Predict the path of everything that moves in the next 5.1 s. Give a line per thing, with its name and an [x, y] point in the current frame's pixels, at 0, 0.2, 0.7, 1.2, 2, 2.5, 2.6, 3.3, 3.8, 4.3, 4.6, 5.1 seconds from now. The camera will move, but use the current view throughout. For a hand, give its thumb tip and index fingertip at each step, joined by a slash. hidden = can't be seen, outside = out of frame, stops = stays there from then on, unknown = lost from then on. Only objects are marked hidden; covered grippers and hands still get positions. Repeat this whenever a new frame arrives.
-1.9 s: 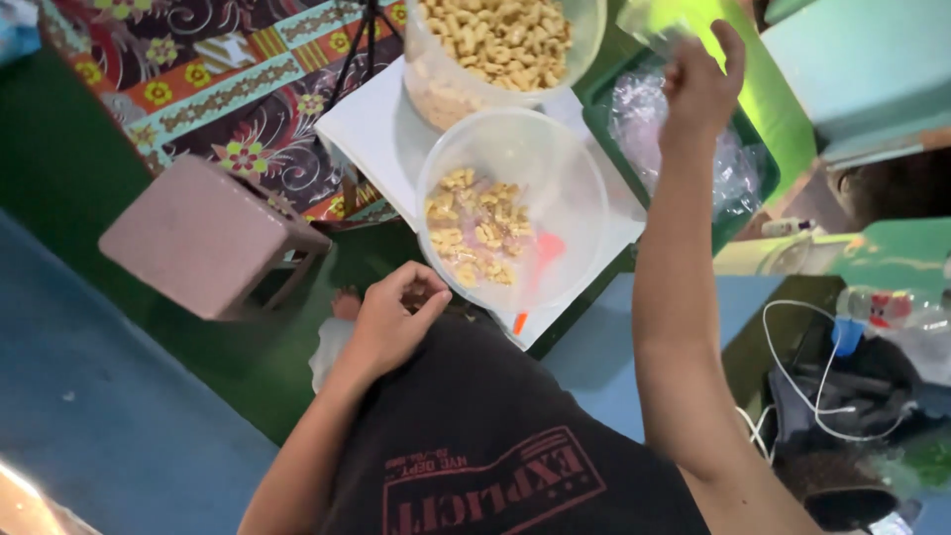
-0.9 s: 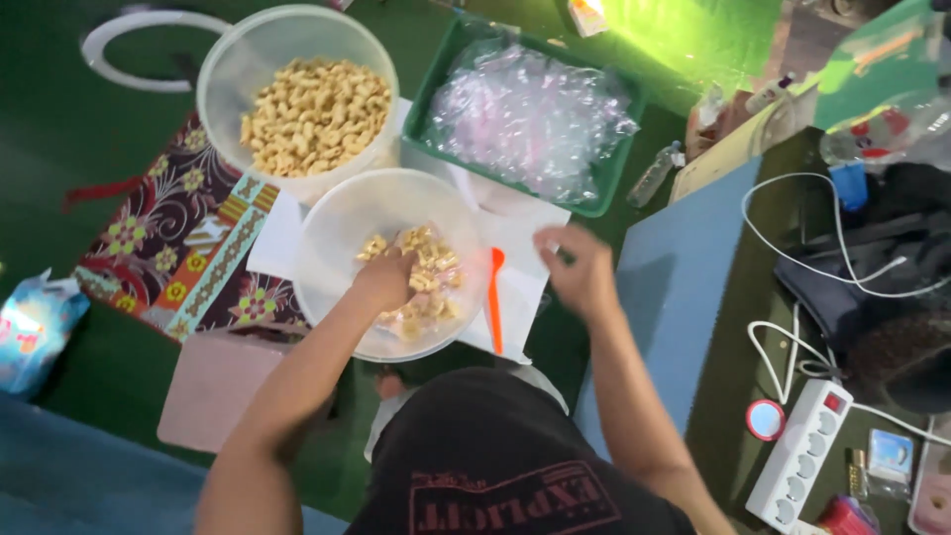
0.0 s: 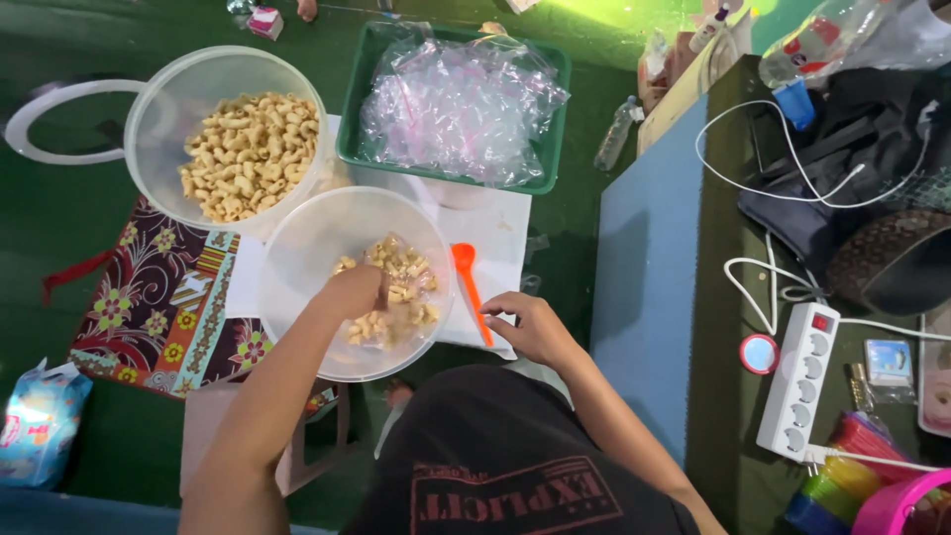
small clear zip bag of snacks: hidden [375, 284] [400, 330] [380, 324] [389, 340] [389, 341] [387, 342] [382, 341] [379, 340] [381, 338] [382, 329] [383, 348]
left hand: [381, 305]/[379, 303] [374, 291]/[376, 290] [400, 329]/[401, 316] [360, 359]/[356, 356] [389, 361]/[390, 361] [386, 359]/[390, 364] [381, 358]/[387, 368] [386, 362]/[385, 370] [375, 363]/[369, 380] [377, 362]/[368, 363] [360, 358]/[355, 355] [365, 365]/[354, 371]
right hand: [488, 321]/[483, 314] [479, 326]/[471, 314] [397, 355]/[387, 301] [384, 334]/[371, 293] [385, 346]/[388, 344] [383, 349]/[383, 350] [385, 349]/[387, 352] [387, 351]/[388, 354] [391, 354]/[401, 349] [394, 354]/[403, 348] [381, 346]/[376, 294] [398, 350]/[393, 327]

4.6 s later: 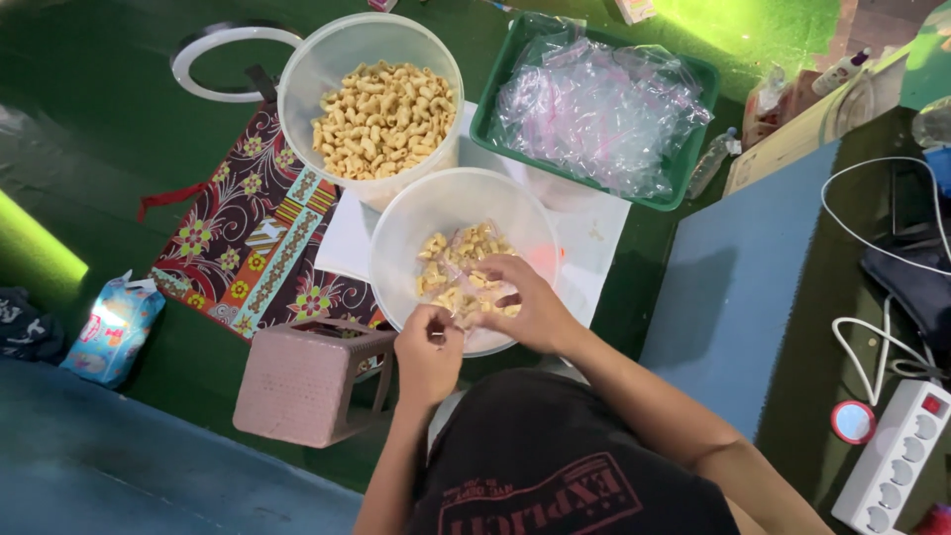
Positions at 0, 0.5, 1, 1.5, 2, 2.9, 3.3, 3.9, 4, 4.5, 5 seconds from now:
small clear zip bag of snacks: [478, 305] [471, 323] [507, 166] [376, 90] [401, 87] [574, 124] hidden hidden hidden hidden hidden
left hand: [451, 327]/[447, 323] [453, 335]/[441, 339] [447, 340]/[439, 339] [416, 376]/[412, 375] [410, 374]/[406, 372] [420, 355]/[416, 354] [468, 316]/[459, 302] [461, 325]/[468, 296] [455, 323]/[467, 299] [458, 289]/[460, 288] [503, 345]/[490, 332]
right hand: [475, 321]/[479, 270] [486, 329]/[482, 305] [553, 153]/[543, 154] [382, 72]/[383, 63] [414, 68]/[413, 68] [581, 137]/[577, 121] [562, 247]/[564, 227] [577, 325]/[574, 306] [581, 339]/[577, 314] [573, 327]/[569, 307] [517, 363]/[515, 288]

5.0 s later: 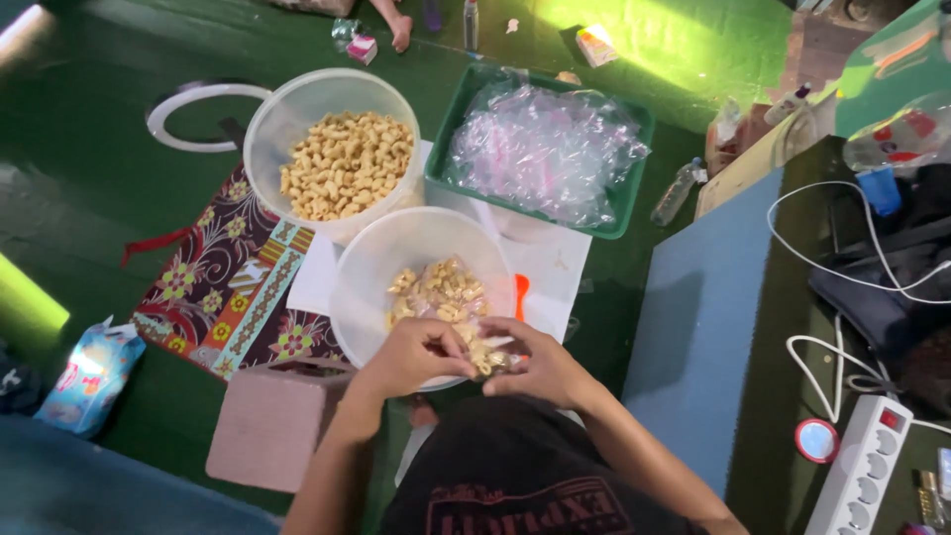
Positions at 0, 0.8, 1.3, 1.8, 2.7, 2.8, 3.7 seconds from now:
small clear zip bag of snacks: [489, 352] [455, 341] [448, 340] [453, 338] [448, 346] [437, 347] [445, 373]
left hand: [472, 378]/[459, 366] [438, 374]/[438, 366] [462, 377]/[458, 373] [485, 374]/[481, 368] [462, 375]/[462, 380] [442, 375]/[447, 384] [444, 403]/[443, 380]
right hand: [485, 395]/[483, 322] [461, 367]/[462, 323] [462, 364]/[470, 353] [484, 365]/[490, 354] [476, 368]/[477, 358] [458, 374]/[462, 365] [465, 398]/[465, 392]

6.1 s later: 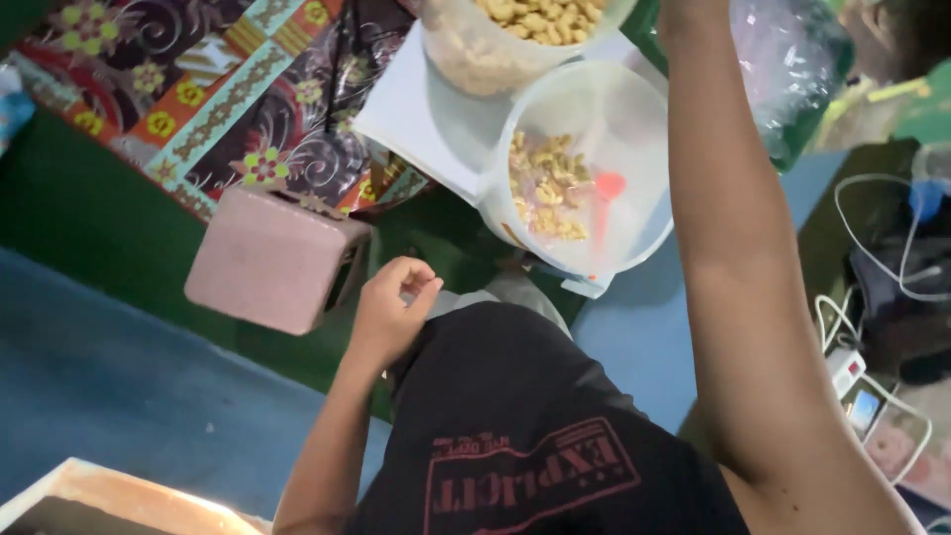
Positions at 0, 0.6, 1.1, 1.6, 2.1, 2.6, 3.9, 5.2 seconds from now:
small clear zip bag of snacks: hidden hidden hidden hidden [526, 214] [611, 225] [580, 222] [585, 221]
left hand: [443, 283]/[432, 282] [536, 242]/[529, 236] [512, 200]/[542, 175] [502, 212]/[497, 202] [514, 225]/[518, 212] [612, 239]/[622, 211] [580, 258]/[572, 254] [581, 236]/[565, 242]

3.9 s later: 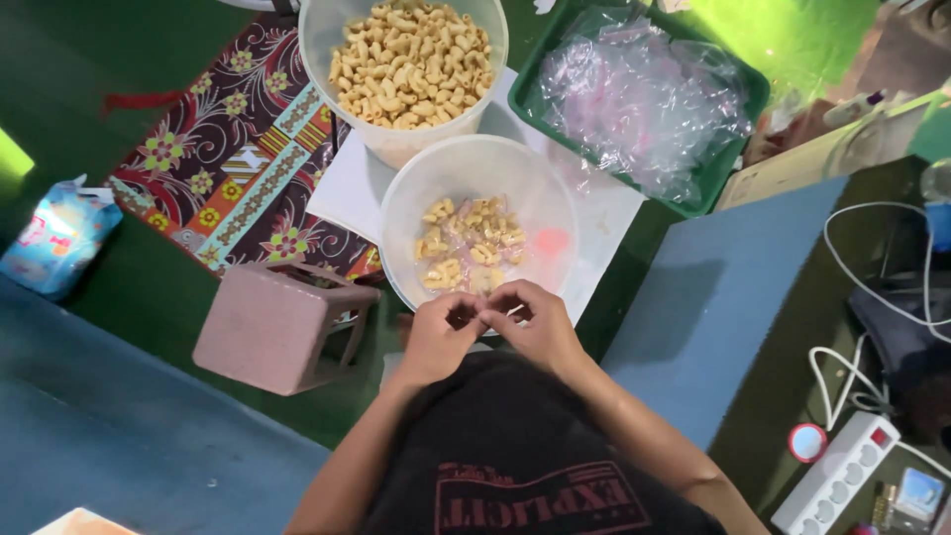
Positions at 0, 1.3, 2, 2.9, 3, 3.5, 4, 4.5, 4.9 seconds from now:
small clear zip bag of snacks: [484, 285] [495, 283] [498, 278] [512, 75] [456, 70] [547, 65] hidden hidden hidden
left hand: [492, 318]/[485, 315] [487, 298]/[474, 305] [484, 294]/[475, 284] [411, 300]/[406, 297] [401, 310]/[396, 308] [378, 310]/[376, 306] [469, 258]/[471, 245] [495, 243]/[492, 235] [447, 239]/[440, 230]
right hand: [481, 316]/[491, 301] [509, 305]/[512, 305] [519, 309]/[523, 299] [534, 78]/[536, 65] [491, 63]/[493, 52] [586, 72]/[593, 61] [673, 244]/[673, 229] [590, 340]/[587, 332] [644, 339]/[640, 333]

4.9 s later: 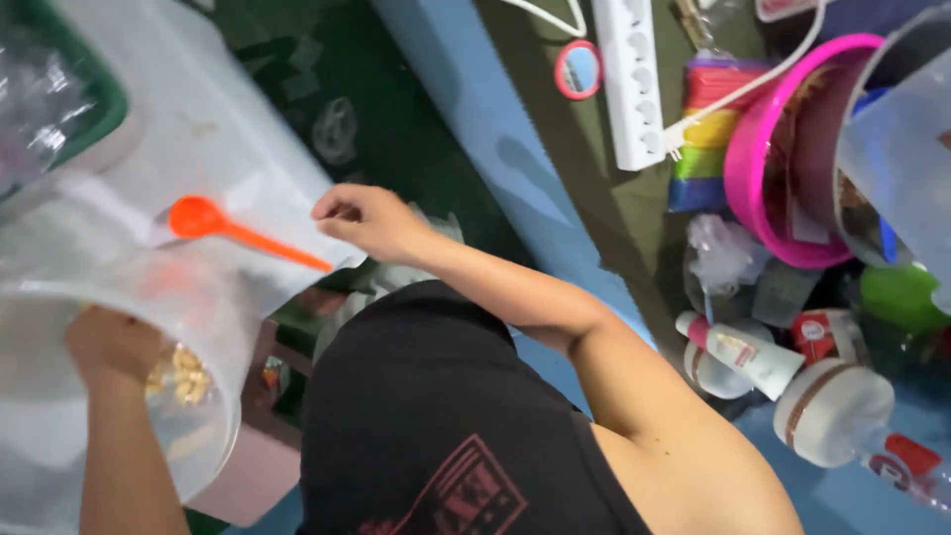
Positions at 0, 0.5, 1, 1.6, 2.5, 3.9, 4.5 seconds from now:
small clear zip bag of snacks: hidden [140, 364] [195, 354] [153, 353] [73, 434] hidden outside
left hand: [143, 321]/[129, 319] [139, 376]/[137, 379] [220, 390]/[200, 379] [200, 385]/[183, 381] [116, 455]/[102, 471] [163, 525]/[160, 525] [211, 523]/[212, 518]
right hand: [328, 228]/[320, 224] [301, 316]/[323, 303] [212, 399]/[204, 378] [182, 394]/[178, 384] [132, 427]/[137, 427] outside outside

